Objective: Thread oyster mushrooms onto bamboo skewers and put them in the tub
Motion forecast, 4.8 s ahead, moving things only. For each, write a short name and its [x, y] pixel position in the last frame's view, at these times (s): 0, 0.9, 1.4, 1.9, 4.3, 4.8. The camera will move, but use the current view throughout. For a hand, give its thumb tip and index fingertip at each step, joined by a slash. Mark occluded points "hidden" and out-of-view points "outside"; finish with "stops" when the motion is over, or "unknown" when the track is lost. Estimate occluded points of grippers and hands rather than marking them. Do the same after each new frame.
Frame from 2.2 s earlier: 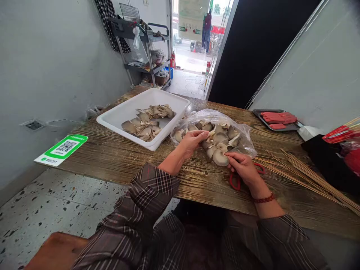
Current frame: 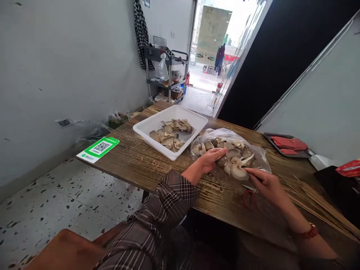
skewer loaded with oyster mushrooms: [236, 167] [195, 108] [185, 121] [186, 126] [184, 130] hidden
right hand: [250, 175]/[242, 170] [207, 113]/[205, 115] [191, 124]/[191, 125] [192, 129]/[190, 125] [190, 132]/[190, 134] [179, 146]/[174, 150]

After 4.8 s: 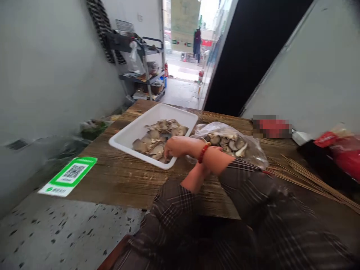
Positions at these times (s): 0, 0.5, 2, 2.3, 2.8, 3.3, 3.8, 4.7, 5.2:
clear plastic bag of mushrooms: [228, 143] [228, 143] [228, 143] [228, 143] [223, 141] [234, 155] [232, 161] [228, 144] [234, 142]
red-handled scissors: [279, 188] [279, 188] [279, 188] [279, 188] [279, 188] [279, 188] [279, 188] [279, 188] [270, 182]
bamboo skewer: hidden hidden [321, 162] [291, 143] [242, 123] [262, 121] [264, 144] [250, 156] [264, 174]
right hand: [171, 152]/[167, 157] [227, 150]/[217, 144] [292, 154]/[285, 152] [282, 142]/[280, 138] [232, 124]/[229, 126] [257, 135]/[249, 144] [254, 146]/[252, 137] [246, 159]/[240, 154] [260, 174]/[253, 170]

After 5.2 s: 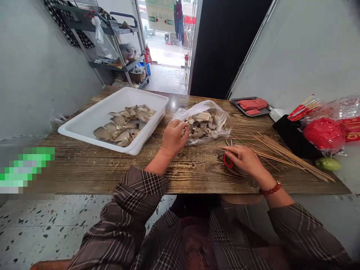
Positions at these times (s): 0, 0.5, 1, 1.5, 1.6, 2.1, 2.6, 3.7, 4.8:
red-handled scissors: [229, 157] [241, 153] [244, 152] stops
bamboo skewer: [232, 151] [239, 134] [212, 130] [206, 135] [203, 139] [198, 142] [209, 121] [215, 150] [215, 151]
oyster mushroom with curved white stem: hidden hidden [181, 127] [188, 129] [188, 130] [193, 124] [196, 129] stops
left hand: [186, 129]/[188, 126] [186, 134]/[186, 132] [184, 123]/[183, 124] [186, 125]/[186, 124] [188, 125]/[187, 124] [193, 111]/[188, 112] [198, 130]/[202, 124] [195, 125]/[193, 126] [198, 126]/[194, 128]
right hand: [227, 152]/[223, 149] [238, 137]/[231, 134] [209, 127]/[203, 131] [203, 133]/[197, 138] [199, 136]/[195, 143] [195, 141]/[194, 145] [212, 127]/[203, 124] [208, 142]/[199, 139] [208, 142]/[200, 139]

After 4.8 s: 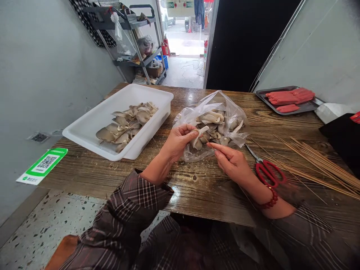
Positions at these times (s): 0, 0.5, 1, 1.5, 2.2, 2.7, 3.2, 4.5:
bamboo skewer: [224, 165] [226, 166] [236, 160] [229, 161] [224, 160] [224, 160] [225, 160] [220, 158]
oyster mushroom with curved white stem: [200, 137] [206, 144] [220, 138] [210, 145] [208, 147] [208, 147] [208, 147] [200, 150]
left hand: [202, 133]/[198, 134] [210, 141]/[206, 142] [195, 130]/[196, 129] [199, 136]/[202, 135] [201, 130]/[196, 130] [201, 131]/[197, 130] [202, 133]/[199, 133] [204, 131]/[203, 135]
right hand: [215, 153]/[206, 146] [214, 151]/[211, 153] [225, 141]/[222, 145] [217, 147]/[213, 151] [214, 150]/[209, 152] [215, 150]/[210, 152] [215, 149]/[211, 152] [212, 150]/[207, 148]

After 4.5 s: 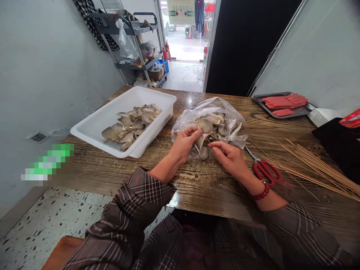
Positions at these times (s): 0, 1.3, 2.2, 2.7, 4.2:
bamboo skewer: [220, 156] [232, 148] [233, 146] [223, 153] [222, 152]
oyster mushroom with curved white stem: [202, 149] [216, 137] [216, 139] [208, 149] [208, 146]
broad gray oyster mushroom: [205, 126] [225, 124] [225, 124] [213, 133] [214, 133]
small oyster mushroom: hidden [202, 151] [197, 123] [189, 122] [194, 130]
left hand: [206, 131]/[205, 135] [197, 144]/[202, 145] [199, 132]/[196, 125] [197, 128]/[188, 112] [197, 127]/[193, 124]
right hand: [213, 149]/[208, 147] [226, 141]/[220, 141] [226, 142]/[220, 142] [219, 150]/[212, 150] [220, 149]/[212, 148]

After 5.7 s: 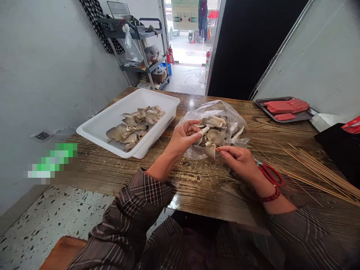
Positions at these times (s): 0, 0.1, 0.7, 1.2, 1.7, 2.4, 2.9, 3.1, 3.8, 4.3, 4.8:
bamboo skewer: [225, 155] [225, 155] [222, 157] [222, 158] [224, 162] [229, 164] [225, 158] [224, 157] [230, 149] stops
oyster mushroom with curved white stem: [210, 151] [210, 150] [208, 151] [207, 151] [207, 151] [214, 159] [208, 150] [207, 151] [214, 144] [213, 145] [212, 147]
broad gray oyster mushroom: [216, 137] [216, 136] [214, 137] [214, 138] [214, 138] [223, 145] [214, 135] [215, 136] [223, 132] [222, 132] [220, 133]
small oyster mushroom: [201, 134] [203, 136] [202, 138] [201, 140] [201, 141] [207, 150] [200, 141] [201, 142] [206, 138] [205, 140] [204, 141]
left hand: [205, 135]/[201, 124] [206, 135]/[203, 125] [206, 132]/[205, 137] [208, 134]/[205, 140] [209, 136]/[207, 136] [217, 143]/[213, 143] [208, 135]/[205, 135] [209, 135]/[206, 135] [201, 131]/[203, 128] [193, 130]/[196, 122] [196, 127]/[197, 126]
right hand: [221, 152]/[214, 152] [221, 152]/[214, 152] [218, 153]/[211, 153] [217, 153]/[211, 153] [223, 146]/[218, 144] [217, 146]/[217, 144] [216, 151]/[211, 153] [217, 151]/[211, 151] [223, 147]/[218, 147] stops

